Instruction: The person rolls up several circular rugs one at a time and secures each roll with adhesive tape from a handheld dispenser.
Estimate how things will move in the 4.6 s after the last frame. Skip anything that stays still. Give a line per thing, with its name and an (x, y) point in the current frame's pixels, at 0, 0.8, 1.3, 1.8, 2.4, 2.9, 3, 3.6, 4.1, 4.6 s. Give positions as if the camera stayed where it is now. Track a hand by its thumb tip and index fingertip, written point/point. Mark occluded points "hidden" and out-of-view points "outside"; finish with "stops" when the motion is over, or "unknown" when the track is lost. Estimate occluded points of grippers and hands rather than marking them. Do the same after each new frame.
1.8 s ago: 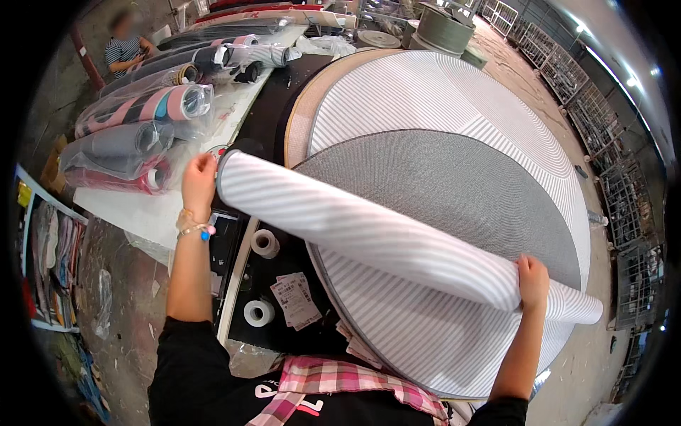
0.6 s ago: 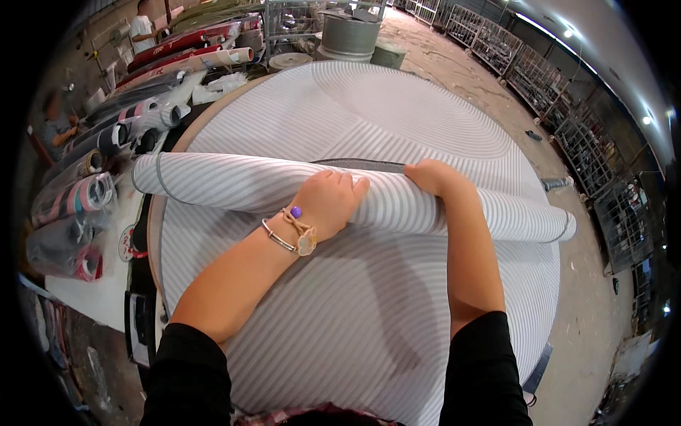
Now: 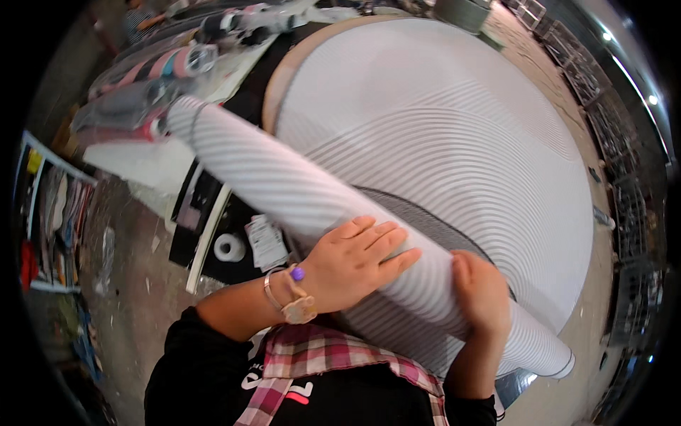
round grey-and-white striped rug: (367, 240) (407, 265) (458, 286) (448, 290) (501, 217) (525, 164) (519, 160) (501, 278) (531, 207) (512, 134)
roll of clear tape: (229, 248) (452, 222) (504, 278) (417, 355) (464, 258) (493, 199) (474, 205) (406, 330) (442, 261) (445, 227)
left hand: (381, 271)/(405, 252) (427, 246)/(454, 183) (485, 180)/(485, 179) (456, 252)/(420, 240) (479, 189)/(475, 179) (504, 153)/(497, 148) (505, 139)/(494, 138) (440, 291)/(466, 276) (458, 197)/(474, 163) (501, 151)/(499, 124)
right hand: (456, 259)/(458, 259) (454, 263)/(494, 204) (489, 285)/(530, 241) (412, 345)/(447, 320) (465, 239)/(492, 222) (502, 184)/(523, 180) (498, 182)/(484, 188) (435, 297)/(416, 293) (459, 238)/(449, 234) (461, 199)/(445, 205)

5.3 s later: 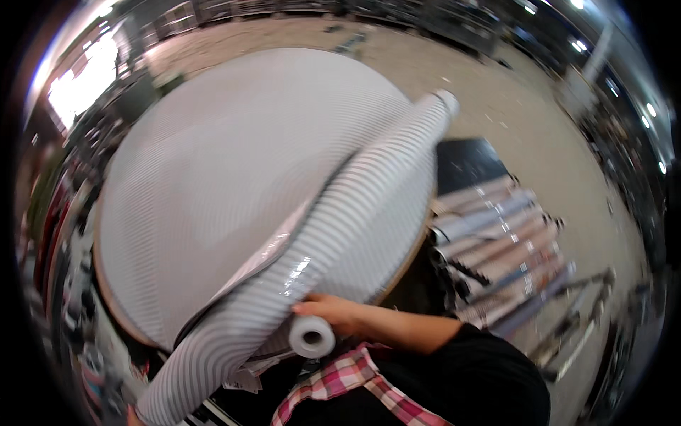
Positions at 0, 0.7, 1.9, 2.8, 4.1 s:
round grey-and-white striped rug: (298, 266) (527, 271) (573, 299) hidden hidden
round grey-and-white striped rug: (255, 186) (255, 186) (255, 186) (250, 194) (326, 141)
roll of clear tape: (312, 337) (495, 313) (434, 326) (231, 394) (239, 391)
left hand: (147, 389)/(145, 386) (315, 349)/(303, 345) (441, 338)/(419, 317) (241, 390)/(218, 388) (341, 252)/(335, 240)
right hand: (290, 306)/(284, 304) (501, 295)/(477, 285) (445, 314)/(429, 303) (431, 175)/(437, 163) (382, 68)/(384, 73)

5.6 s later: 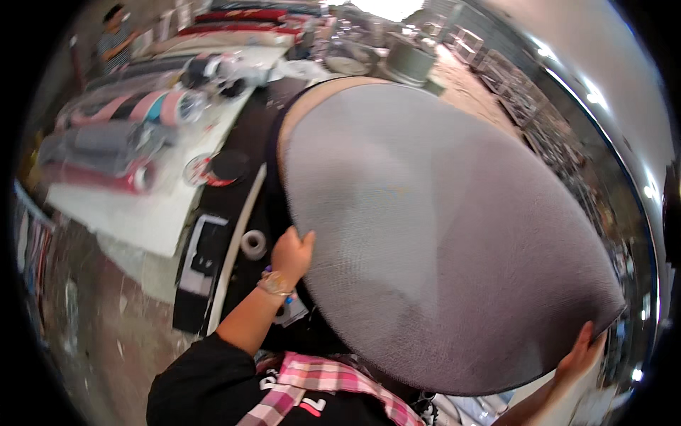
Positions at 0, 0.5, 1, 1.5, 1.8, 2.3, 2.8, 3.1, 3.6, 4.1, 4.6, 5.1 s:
round grey-and-white striped rug: (442, 234) (446, 231) (418, 226) (416, 238) (416, 238) (416, 238) (423, 242) (422, 240) (418, 233) (419, 235) (421, 243) (421, 233)
small black tag: hidden hidden (207, 262) (295, 311) (372, 340) (461, 218) stops
left hand: (313, 233)/(299, 237) (209, 251)/(208, 252) (209, 274)/(207, 272) (190, 264)/(188, 266) (377, 345)/(373, 340) (405, 378)/(421, 366) (435, 334)/(429, 332) (429, 339)/(439, 324) (427, 320)/(427, 306) (446, 276)/(424, 262) (431, 269)/(433, 245) (443, 237)/(443, 212)
right hand: (587, 327)/(587, 318) (546, 355)/(557, 358) (494, 359)/(509, 344) (468, 342)/(476, 328) (413, 364)/(408, 358) (475, 384)/(478, 362) (477, 344)/(484, 342) (481, 347)/(495, 333) (474, 327)/(485, 318) (481, 299)/(501, 283) (476, 284)/(492, 266) (474, 255)/(491, 235)

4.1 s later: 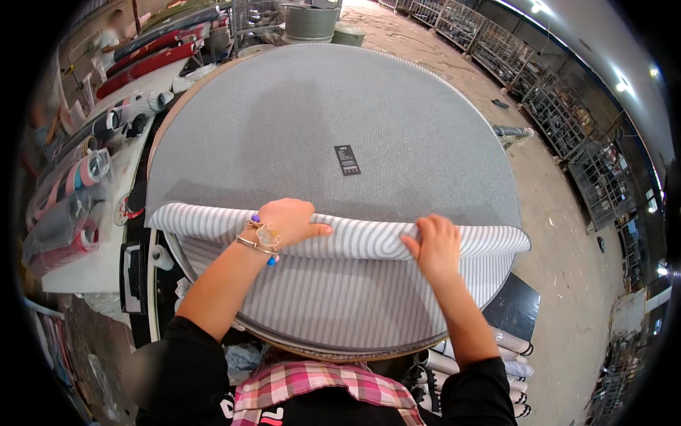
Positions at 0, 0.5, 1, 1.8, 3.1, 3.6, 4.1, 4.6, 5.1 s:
round grey-and-white striped rug: (340, 192) (349, 199) (347, 188) (344, 144) (302, 243) (305, 186) (324, 166) (330, 163) (332, 169)
white printed shipping label: (194, 294) (194, 294) (194, 294) (194, 294) (194, 294) (194, 294) (194, 294) (206, 284) (204, 289)
left hand: (326, 234)/(300, 224) (314, 230)/(310, 200) (318, 188)/(317, 159) (324, 130)/(324, 106) (315, 273)/(319, 236) (319, 237)/(307, 205) (211, 324)/(196, 300) (210, 294)/(202, 278) (200, 287)/(198, 282)
right hand: (395, 250)/(421, 222) (386, 232)/(403, 203) (375, 196)/(391, 165) (369, 133)/(377, 114) (361, 271)/(372, 231) (348, 191)/(356, 188) (370, 158)/(376, 176) (379, 160)/(383, 176) (383, 160)/(384, 175)

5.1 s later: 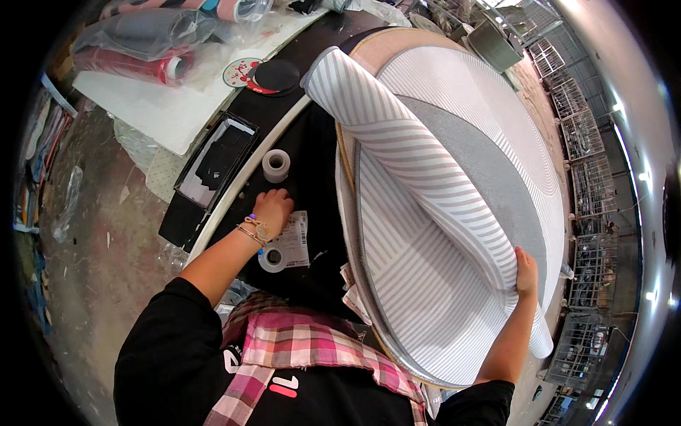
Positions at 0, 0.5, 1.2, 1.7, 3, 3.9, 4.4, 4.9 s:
round grey-and-white striped rug: (447, 192) (448, 193) (409, 214) (411, 212) (504, 184) (411, 265) (398, 250) (463, 308)
roll of clear tape: (272, 258) (272, 258) (272, 258) (272, 258) (272, 258) (272, 258) (278, 261) (526, 285)
white printed shipping label: (294, 225) (285, 221) (348, 58) hidden hidden hidden hidden hidden
left hand: (287, 217)/(288, 210) (276, 216)/(277, 213) (317, 39)/(317, 41) (292, 95)/(299, 93) (490, 191)/(523, 176) (412, 294)/(444, 275) (280, 274)/(277, 238) (517, 295)/(534, 258)
right hand: (519, 249)/(508, 255) (519, 247)/(509, 255) (507, 290)/(506, 282) (507, 292)/(506, 285) (524, 187)/(517, 190) (471, 275)/(464, 271) (475, 265)/(466, 262) (503, 301)/(537, 264)

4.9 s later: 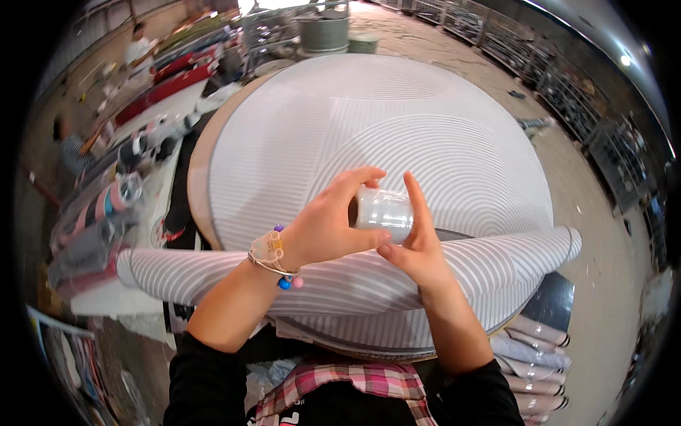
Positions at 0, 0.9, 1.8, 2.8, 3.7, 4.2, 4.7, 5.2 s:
round grey-and-white striped rug: (356, 279) (356, 279) (379, 235) (379, 144) (372, 188) (371, 133) (367, 229) (396, 275)
roll of clear tape: (383, 214) (408, 268) (402, 259) (365, 181) (358, 261) (354, 196) (354, 320) (347, 346)
left hand: (382, 232)/(374, 182) (328, 171)/(336, 177) (361, 230)/(352, 209) (364, 123)/(356, 129) (347, 212)/(348, 171) (373, 135)/(367, 111) (174, 184)/(164, 171) (169, 210)/(168, 215)
right hand: (380, 249)/(404, 177) (400, 264)/(409, 219) (386, 269)/(408, 224) (377, 152)/(357, 168) (360, 240)/(361, 241) (355, 177)/(349, 185) (357, 290)/(341, 296) (349, 324)/(344, 315)

